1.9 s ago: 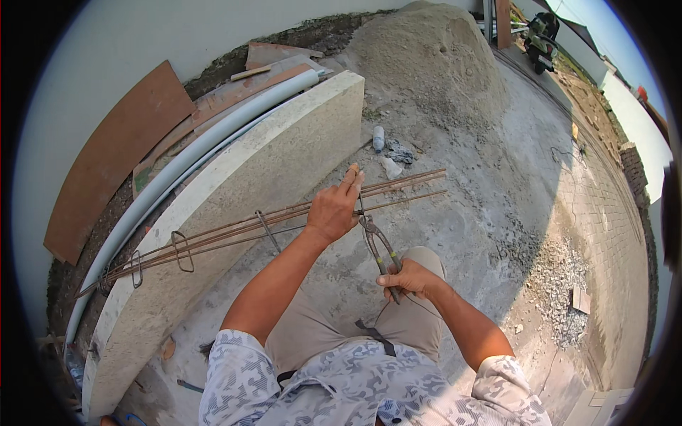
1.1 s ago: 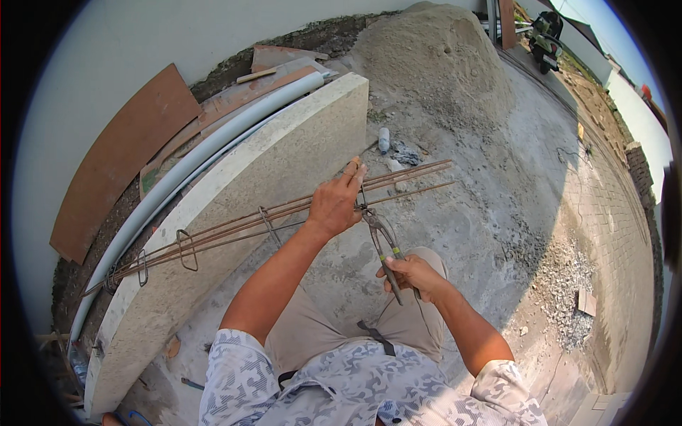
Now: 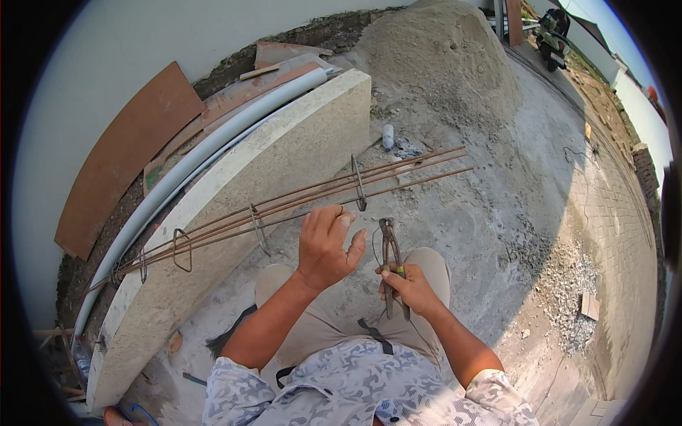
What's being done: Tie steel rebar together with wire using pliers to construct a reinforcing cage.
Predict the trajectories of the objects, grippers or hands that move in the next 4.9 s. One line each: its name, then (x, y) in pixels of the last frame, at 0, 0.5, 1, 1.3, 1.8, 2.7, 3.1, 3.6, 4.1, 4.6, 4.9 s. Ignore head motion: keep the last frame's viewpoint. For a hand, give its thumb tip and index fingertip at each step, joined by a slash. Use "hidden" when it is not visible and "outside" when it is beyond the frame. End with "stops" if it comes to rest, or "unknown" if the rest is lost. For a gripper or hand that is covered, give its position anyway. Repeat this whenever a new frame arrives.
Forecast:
steel pincer pliers: (392, 261) (379, 264) (341, 268) (272, 236) (228, 162) stops
thin tie wire: (375, 247) (348, 288) (315, 323) (296, 326) (275, 310) (298, 228) (276, 243) (272, 245) (277, 246) (275, 237) (284, 190)
rebar cage with stirrups: (288, 209) (288, 209) (288, 209) (288, 209) (288, 209) (242, 225) (240, 227) (242, 227) (234, 230) stops
left hand: (359, 235)/(354, 206) (327, 261)/(331, 266) (253, 313)/(256, 306) (229, 318)/(231, 310) (228, 290)/(235, 282) (255, 241)/(250, 225) (257, 240)/(258, 233) (264, 246)/(264, 240) stops
right hand: (384, 272)/(378, 276) (373, 266)/(370, 267) (356, 284)/(343, 264) (308, 243)/(274, 228) (234, 150)/(219, 139) (291, 251)/(299, 247) (268, 243)/(273, 242) (270, 247)/(274, 247) (273, 248)/(276, 247) (277, 242)/(278, 236) (298, 204)/(296, 199)

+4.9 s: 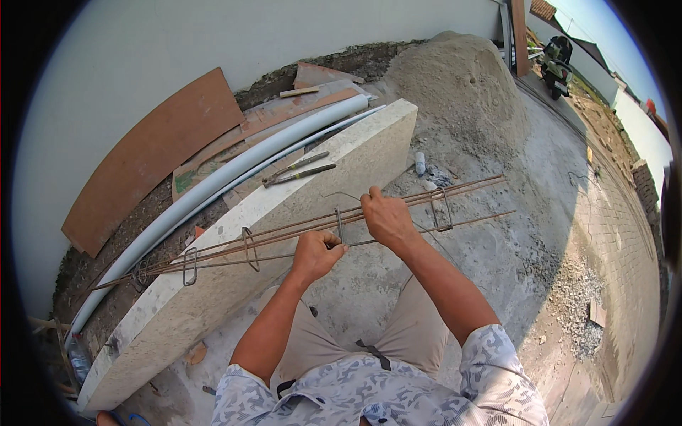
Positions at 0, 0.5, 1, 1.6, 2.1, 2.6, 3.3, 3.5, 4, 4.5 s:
thin tie wire: (360, 199) (367, 210) (424, 209) (442, 221) (420, 248) (416, 247) (386, 268) (383, 262) (387, 260) (470, 247)
rebar cage with stirrups: (305, 232) (311, 234) (338, 239) (339, 241) (340, 238) (334, 244) (329, 243) (327, 244) (326, 247) (329, 250)
left hand: (345, 248)/(338, 247) (355, 247)/(347, 248) (397, 250)/(389, 249) (386, 246)/(385, 227) (384, 250)/(393, 229) (389, 249)/(389, 229) (386, 244)/(376, 236) (384, 242)/(374, 230) (387, 244)/(378, 245) (388, 247)/(382, 250)
right hand: (373, 212)/(371, 208) (378, 215)/(378, 214) (434, 212)/(433, 212) (442, 230)/(450, 223) (425, 256)/(421, 252) (421, 262)/(416, 258) (393, 278)/(388, 277) (389, 268)/(382, 267) (390, 267)/(387, 263) (407, 240)/(408, 233)

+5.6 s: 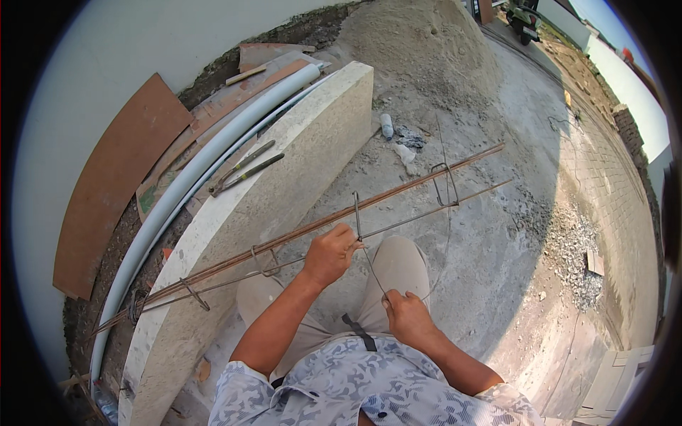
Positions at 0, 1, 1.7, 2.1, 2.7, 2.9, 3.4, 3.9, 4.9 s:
steel pincer pliers: (245, 169) (245, 169) (245, 169) (245, 169) (245, 169) (243, 174) (258, 165) (419, 244) (399, 241)
thin tie wire: (380, 285) (370, 263) (364, 257) (367, 252) (373, 261) (375, 265) (384, 279) stops
rebar cage with stirrups: (305, 236) (307, 235) (308, 237) (305, 236) (288, 248) (283, 248) (287, 243) (302, 230) (298, 235)
left hand: (363, 245)/(351, 243) (360, 229)/(355, 240) (367, 245)/(361, 240) (366, 237)/(357, 243) (375, 232)/(369, 215) (376, 243)/(366, 216) (358, 251)/(357, 224) (359, 236)/(371, 193) (352, 231)/(349, 187)
right hand: (385, 303)/(385, 303) (364, 289)/(368, 272) (363, 266)/(364, 261) (375, 259)/(377, 259) (271, 173)/(254, 152) (261, 171)/(253, 165) (286, 180)/(287, 166) (424, 262)/(428, 244) (409, 261)/(410, 236)

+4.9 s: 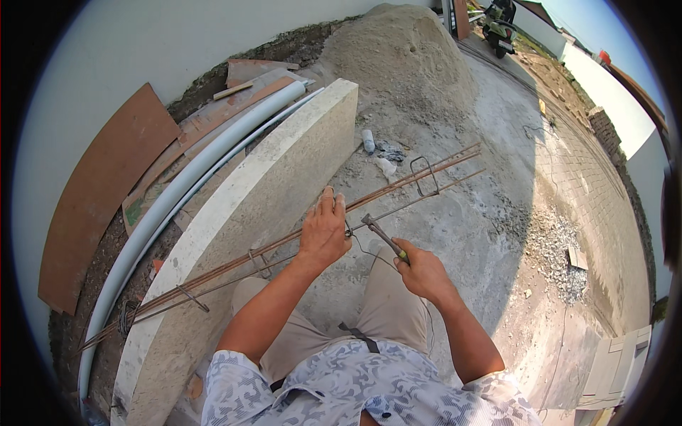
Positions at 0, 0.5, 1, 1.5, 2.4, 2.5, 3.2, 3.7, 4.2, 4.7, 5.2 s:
steel pincer pliers: (389, 242) (380, 246) (385, 244) (389, 244) (378, 263) (375, 266) (376, 284) (373, 270) (373, 283) (375, 288) (377, 276)
thin tie wire: (388, 263) (388, 263) (388, 263) (379, 259) (372, 264) (372, 267) (409, 317) (362, 264) (393, 318) (398, 316) (403, 320)
left hand: (343, 236)/(340, 194) (342, 237)/(338, 196) (343, 237)/(338, 194) (342, 231)/(338, 194) (340, 234)/(341, 199) (339, 233)/(340, 199) (341, 234)/(346, 205) (338, 230)/(343, 201) (339, 237)/(346, 204) (339, 236)/(345, 209) (340, 238)/(346, 202)
right hand: (400, 260)/(398, 238) (387, 266)/(386, 246) (407, 261)/(399, 233) (406, 253)/(397, 227) (398, 283)/(398, 256) (390, 290)/(388, 265) (377, 296)/(378, 309) (383, 292)/(386, 285) (376, 308)/(370, 308) (380, 299)/(369, 308) (381, 303)/(378, 286)

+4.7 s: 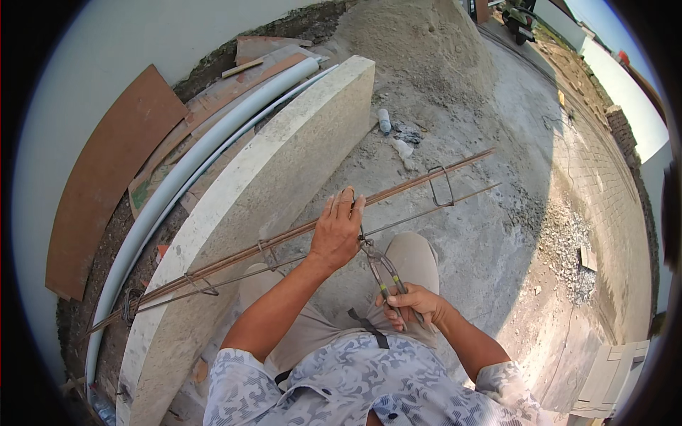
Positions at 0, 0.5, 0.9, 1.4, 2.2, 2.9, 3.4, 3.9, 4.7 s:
steel pincer pliers: (388, 281) (390, 267) (387, 274) (390, 281) (374, 275) (307, 306) (178, 185) (210, 200) (229, 190)
thin tie wire: (411, 319) (414, 322) (418, 316) (427, 339) (377, 262) (388, 211) (389, 210) (415, 237) (349, 306)
rebar cage with stirrups: (303, 236) (302, 228) (305, 231) (301, 230) (287, 228) stops
left hand: (352, 223)/(360, 194) (353, 225)/(361, 187) (357, 232)/(365, 191) (355, 231)/(361, 187) (368, 282)/(361, 265) (296, 307)/(294, 276) (176, 198)/(176, 182) (226, 193)/(224, 174) (241, 200)/(225, 168)
right hand: (392, 293)/(380, 300) (393, 297)/(391, 277) (381, 294)/(383, 295) (393, 286)/(377, 292) (380, 289)/(377, 271) (397, 223)/(386, 221) (404, 219)/(393, 222) (420, 249)/(411, 246) (360, 323)/(363, 313)

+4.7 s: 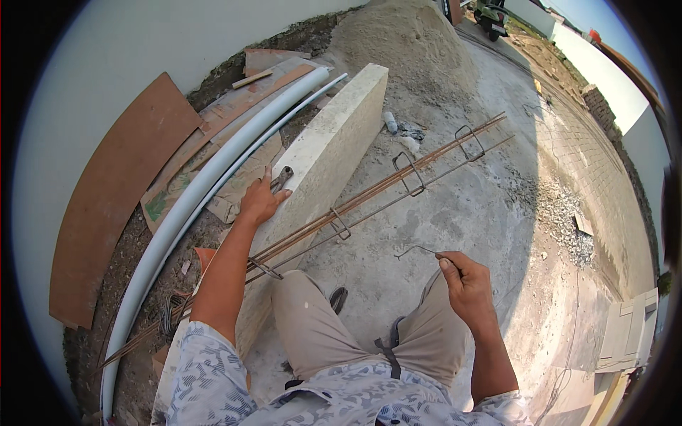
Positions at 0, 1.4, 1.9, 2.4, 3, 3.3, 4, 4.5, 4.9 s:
steel pincer pliers: (272, 186) (261, 204) stops
thin tie wire: (428, 251) (333, 281) (341, 297) (346, 301) (345, 302) (341, 294) (387, 234) (367, 260) (372, 255)
rebar cage with stirrups: (339, 216) (339, 216) (339, 216) (319, 223) (315, 226) stops
left hand: (288, 193)/(267, 166) (320, 286)/(329, 279) (297, 292)/(313, 290) (307, 289)/(322, 291) (302, 289)/(318, 290) (295, 279)/(311, 279) (331, 255)/(323, 232) (330, 253)/(325, 233) (323, 249)/(318, 231)
right hand: (442, 261)/(441, 255) (338, 283)/(342, 275) (342, 244)/(342, 233) (343, 242)/(347, 239) (324, 245)/(335, 244) (329, 254)/(336, 251) (400, 243)/(399, 241) (382, 266)/(377, 265) (381, 265)/(376, 263)

